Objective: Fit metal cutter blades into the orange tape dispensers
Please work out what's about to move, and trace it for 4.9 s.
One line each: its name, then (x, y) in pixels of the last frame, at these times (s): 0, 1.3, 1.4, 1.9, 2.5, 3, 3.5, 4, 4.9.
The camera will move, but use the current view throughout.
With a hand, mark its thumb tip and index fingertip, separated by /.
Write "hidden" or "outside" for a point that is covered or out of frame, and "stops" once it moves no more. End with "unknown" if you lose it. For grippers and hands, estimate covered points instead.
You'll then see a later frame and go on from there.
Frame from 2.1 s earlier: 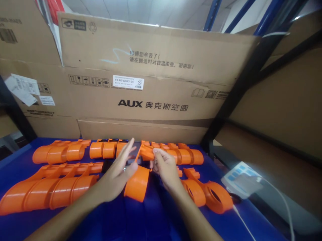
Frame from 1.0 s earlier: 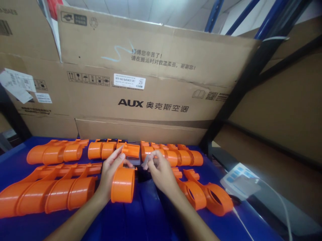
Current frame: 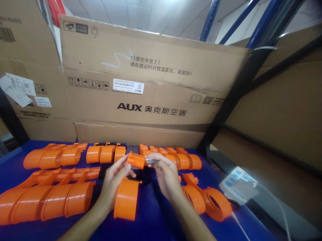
orange tape dispenser: (127, 189) (131, 189) (129, 186) (129, 186) (114, 177) (116, 180) (118, 182) (118, 181) (133, 193)
metal cutter blade: (152, 161) (148, 154) (145, 152) (140, 151) (126, 146) (128, 147) (129, 148) (130, 148) hidden
black roller: hidden hidden hidden hidden hidden hidden hidden (136, 179) (138, 158)
left hand: (130, 162)/(130, 155) (131, 163)/(128, 151) (128, 160)/(124, 150) (129, 162)/(126, 152) (116, 153)/(118, 162) (119, 155)/(122, 159) (120, 155)/(121, 151) (121, 154)/(121, 149) (133, 164)/(130, 153)
right hand: (154, 161)/(150, 156) (151, 158)/(150, 149) (152, 157)/(152, 146) (148, 160)/(146, 152) (141, 172)/(137, 169) (138, 185)/(136, 182) (141, 183)/(138, 182) (140, 181)/(138, 178) (146, 162)/(144, 156)

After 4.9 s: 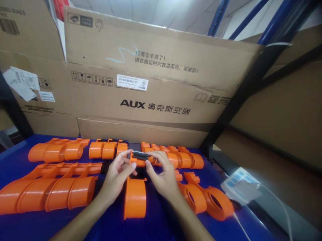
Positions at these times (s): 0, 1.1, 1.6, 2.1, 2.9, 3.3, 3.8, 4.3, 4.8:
black roller: (140, 155) (133, 155) (133, 154) (134, 156) (134, 156) (134, 156) (134, 157) (133, 155) (132, 155)
blue triangular side cover: hidden hidden hidden (146, 160) (148, 158) (146, 162) (151, 167) (143, 161) (144, 166)
right hand: (149, 160)/(147, 154) (144, 165)/(144, 170) (145, 164)/(146, 172) (150, 157)/(149, 158) (148, 158)/(149, 161) (146, 162)/(148, 166) (145, 164)/(146, 163) (145, 166)/(140, 160) (145, 165)/(140, 159)

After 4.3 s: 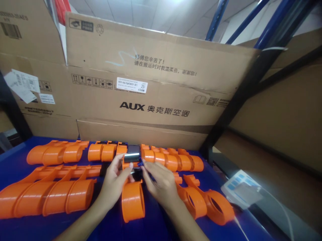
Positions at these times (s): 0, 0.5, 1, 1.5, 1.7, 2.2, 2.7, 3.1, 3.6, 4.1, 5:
orange tape dispenser: (133, 193) (132, 194) (132, 211) (127, 211) (123, 202) (122, 199) (129, 212) (128, 206) (140, 193) (145, 185) (135, 161)
blue triangular side cover: (141, 164) (143, 169) (145, 174) (140, 173) (128, 163) (122, 159) (132, 170) (127, 165) (126, 164) (127, 168) hidden
blue plastic guard plate: hidden hidden hidden hidden hidden hidden hidden (144, 174) (145, 166) (145, 165) (144, 172)
left hand: (133, 163)/(130, 156) (133, 163)/(130, 156) (145, 180)/(146, 161) (141, 173)/(144, 162) (129, 161)/(136, 159) (124, 159)/(133, 156) (133, 168)/(139, 160) (130, 163)/(136, 158) (128, 166)/(127, 155) (130, 168)/(125, 154) (131, 171)/(125, 150)
right hand: (144, 169)/(138, 163) (144, 169)/(139, 162) (149, 165)/(145, 156) (145, 165)/(145, 163) (147, 162)/(145, 167) (137, 185)/(141, 188) (150, 159)/(156, 168) (146, 163)/(146, 166) (148, 169)/(144, 160) (147, 170)/(143, 161) (139, 178)/(145, 158)

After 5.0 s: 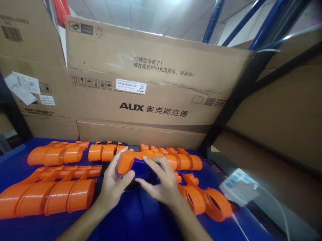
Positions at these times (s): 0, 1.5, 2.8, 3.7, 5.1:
orange tape dispenser: (135, 161) (147, 167) (77, 140) (84, 148) (80, 153)
orange tape dispenser: (74, 153) (74, 153) (74, 153) hidden (67, 150)
blue plastic guard plate: (144, 171) (156, 148) (92, 130) hidden hidden
left hand: (131, 170)/(124, 150) (145, 193)/(144, 164) (79, 147)/(84, 126) (82, 155)/(92, 139) (62, 157)/(81, 139)
right hand: (139, 177)/(145, 157) (161, 156)/(148, 159) (169, 150)/(146, 160) (169, 152)/(146, 163) (165, 154)/(145, 165)

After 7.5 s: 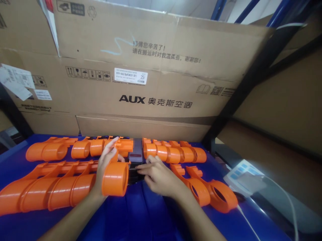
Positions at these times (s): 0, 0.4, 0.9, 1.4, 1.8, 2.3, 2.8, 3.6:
orange tape dispenser: (116, 171) (117, 172) (120, 175) (121, 177) (128, 180) (131, 184) (131, 183) (131, 182)
metal cutter blade: hidden hidden (141, 169) (142, 168) (150, 152) (153, 147) (151, 148) (149, 148)
left hand: (116, 148)/(117, 138) (118, 148)/(118, 140) (122, 149)/(121, 141) (124, 151)/(123, 142) (129, 154)/(126, 143) (132, 158)/(128, 144) (132, 156)/(128, 143) (132, 156)/(128, 145)
right hand: (148, 174)/(137, 175) (145, 165)/(141, 168) (145, 168)/(145, 168) (148, 162)/(146, 166) (157, 148)/(154, 150) (157, 148)/(158, 145) (156, 148)/(156, 147) (155, 150)/(155, 147)

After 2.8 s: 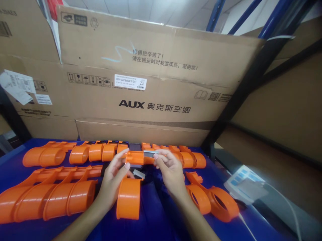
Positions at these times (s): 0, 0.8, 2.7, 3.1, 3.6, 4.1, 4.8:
orange tape dispenser: (129, 189) (129, 189) (116, 179) (116, 179) (129, 185) (138, 195) (131, 191)
metal cutter blade: (150, 153) (148, 153) (128, 145) (129, 146) (134, 148) hidden hidden
black roller: hidden hidden hidden (135, 175) (151, 154) (144, 157) (136, 156)
left hand: (130, 161)/(127, 147) (131, 161)/(127, 150) (119, 154)/(122, 152) (119, 154)/(119, 150) (126, 158)/(124, 149) (136, 169)/(132, 153) (134, 167)/(131, 152)
right hand: (155, 154)/(155, 152) (154, 155)/(154, 153) (136, 180)/(134, 184) (138, 180)/(135, 183) (155, 156)/(157, 149) (149, 160)/(149, 155) (154, 158)/(151, 155)

